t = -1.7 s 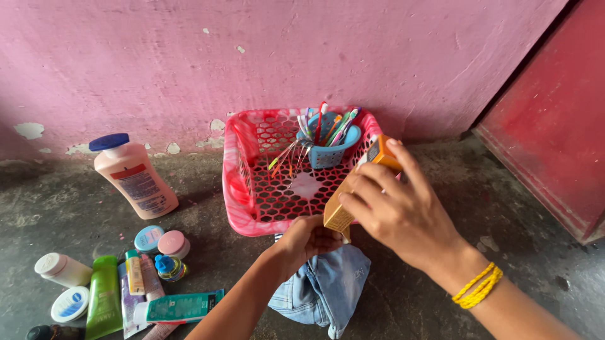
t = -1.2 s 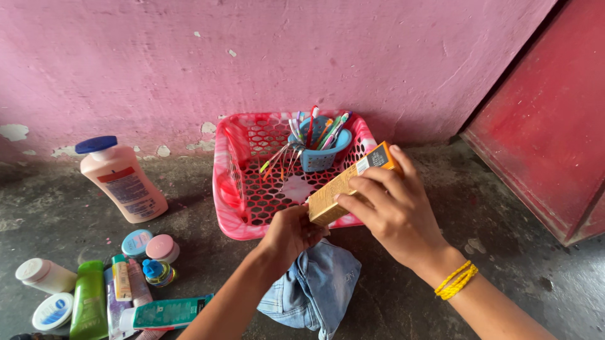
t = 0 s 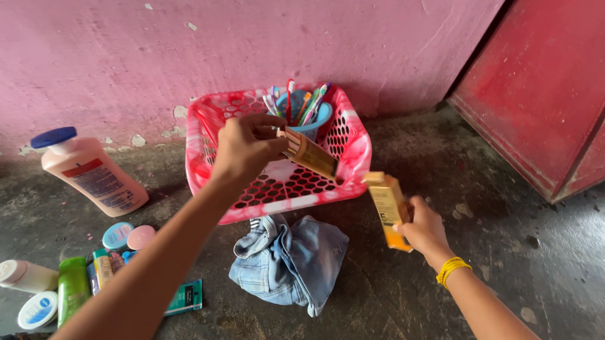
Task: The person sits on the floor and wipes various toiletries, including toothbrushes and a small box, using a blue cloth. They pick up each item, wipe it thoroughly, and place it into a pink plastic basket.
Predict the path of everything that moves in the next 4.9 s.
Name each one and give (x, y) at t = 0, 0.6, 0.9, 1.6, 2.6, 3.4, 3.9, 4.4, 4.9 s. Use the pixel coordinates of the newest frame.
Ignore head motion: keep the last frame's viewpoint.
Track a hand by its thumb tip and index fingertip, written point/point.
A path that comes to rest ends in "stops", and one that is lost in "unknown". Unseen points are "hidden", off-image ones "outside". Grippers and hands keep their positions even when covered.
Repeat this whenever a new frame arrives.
orange-gold cosmetic box: (389, 211) (381, 229) stops
gold cosmetic tube with shiny cap: (308, 154) (323, 194) (271, 185) (228, 190) (268, 162) (265, 140) (282, 151) (298, 129) (292, 170)
blue denim cloth: (290, 263) (290, 263) (290, 263) (297, 263) (301, 213) (293, 248) (302, 245) (329, 224) (320, 226)
left hand: (283, 143)/(282, 125) (308, 170)/(308, 159) (279, 162)/(287, 169) (225, 149)/(232, 161) (255, 137)/(292, 143) (277, 130)/(290, 152) (279, 94)/(278, 123) (284, 78)/(289, 90) (298, 117)/(304, 120)
right hand: (396, 225)/(404, 205) (324, 206)/(317, 198) (283, 206)/(279, 192) (340, 234)/(347, 233) (279, 195)/(283, 169) (278, 182)/(293, 162) (305, 184)/(309, 193) (372, 156)/(355, 161) (354, 159)/(339, 153)

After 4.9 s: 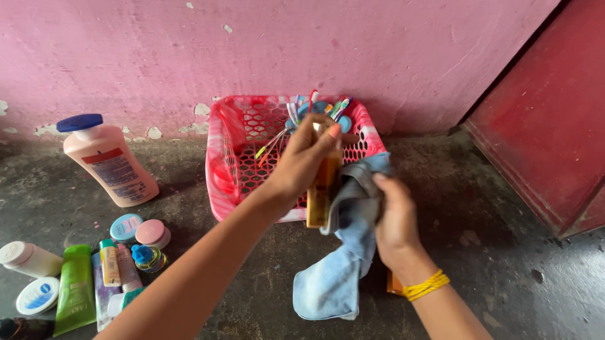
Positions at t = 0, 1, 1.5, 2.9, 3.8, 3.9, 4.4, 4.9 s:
gold cosmetic tube with shiny cap: (322, 177) (309, 157) hidden (329, 153) (323, 198) (314, 198) (320, 196) (288, 166)
blue denim cloth: (347, 236) (330, 244) (342, 239) (333, 244) (365, 231) (354, 238) (341, 250) (329, 242)
left hand: (337, 125)/(340, 128) (300, 95)/(299, 107) (351, 119)/(355, 142) (345, 111)/(342, 131) (336, 220)/(325, 214) (332, 225)/(320, 221) (314, 209)/(308, 190) (297, 182)/(290, 176)
right hand: (384, 172)/(368, 164) (338, 195)/(341, 181) (349, 185)/(349, 159) (348, 168)/(332, 186) (394, 146)/(374, 139) (333, 161)/(332, 146) (334, 165)/(335, 181) (338, 200)/(353, 185)

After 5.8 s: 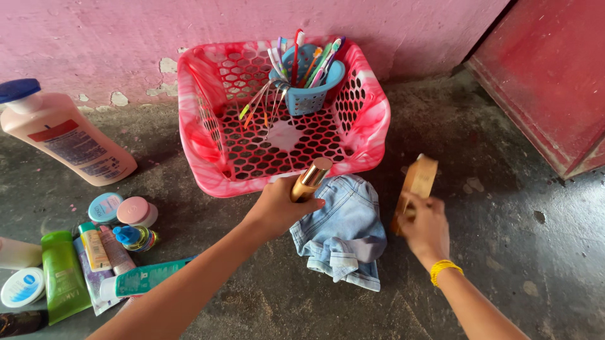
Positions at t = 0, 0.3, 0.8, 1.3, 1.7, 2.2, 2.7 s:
orange-gold cosmetic box: (415, 192) (386, 149) (230, 195) (309, 222) (315, 227) (278, 234) (281, 217)
gold cosmetic tube with shiny cap: (305, 185) (300, 168) (213, 174) (289, 203) (288, 217) (257, 202) (268, 199)
blue denim cloth: (340, 229) (340, 229) (340, 229) (376, 216) (397, 220) stops
left hand: (322, 205)/(310, 195) (337, 189)/(321, 181) (249, 197)/(235, 171) (301, 230)/(297, 202) (300, 236)/(300, 209) (275, 222)/(273, 203) (284, 204)/(273, 193)
right hand: (402, 219)/(405, 192) (363, 186)/(371, 160) (299, 260)/(272, 240) (372, 254)/(354, 237) (342, 224)/(336, 198) (302, 218)/(298, 197) (315, 207)/(319, 201)

